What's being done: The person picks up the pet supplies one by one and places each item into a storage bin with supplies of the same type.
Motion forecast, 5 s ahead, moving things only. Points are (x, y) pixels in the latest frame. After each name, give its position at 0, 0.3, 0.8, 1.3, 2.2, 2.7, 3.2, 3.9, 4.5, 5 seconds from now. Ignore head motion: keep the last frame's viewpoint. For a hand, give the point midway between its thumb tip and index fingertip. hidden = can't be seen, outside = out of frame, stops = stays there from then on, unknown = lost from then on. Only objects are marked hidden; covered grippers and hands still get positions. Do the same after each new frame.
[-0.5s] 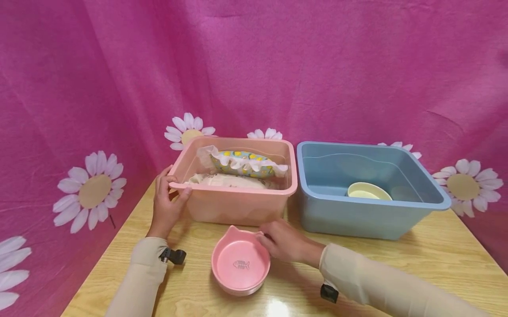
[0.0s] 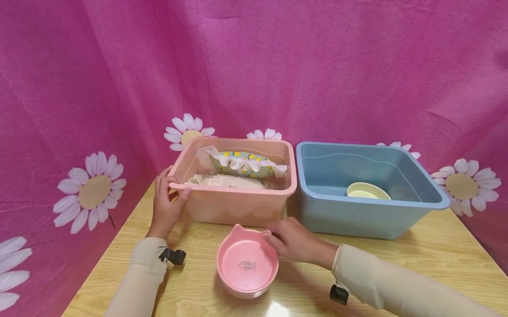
pink cat-ear pet bowl: (247, 262) (255, 260) (265, 253) (275, 242) (294, 210) (302, 194) (312, 179) (321, 164) (325, 153) (332, 145)
right hand: (270, 237) (274, 234) (284, 228) (296, 217) (315, 190) (323, 177) (332, 164) (337, 150) (342, 140) (348, 131)

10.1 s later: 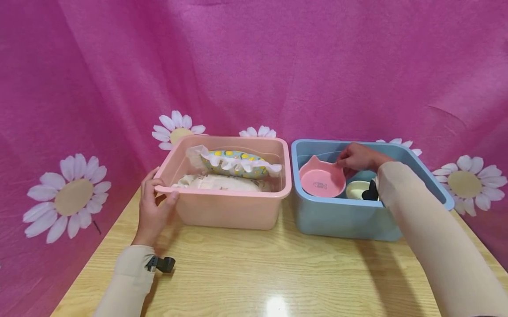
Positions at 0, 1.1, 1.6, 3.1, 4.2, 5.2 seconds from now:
right hand: (334, 167) (338, 174) (337, 175) (335, 175) (336, 177) (337, 178)

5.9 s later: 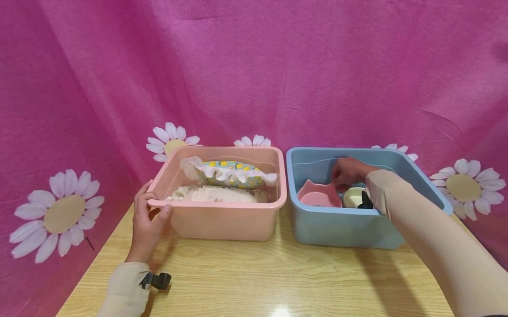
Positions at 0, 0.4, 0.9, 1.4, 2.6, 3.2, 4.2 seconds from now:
right hand: (335, 185) (333, 185) (333, 185) (330, 182) (328, 185) (329, 178) (335, 168)

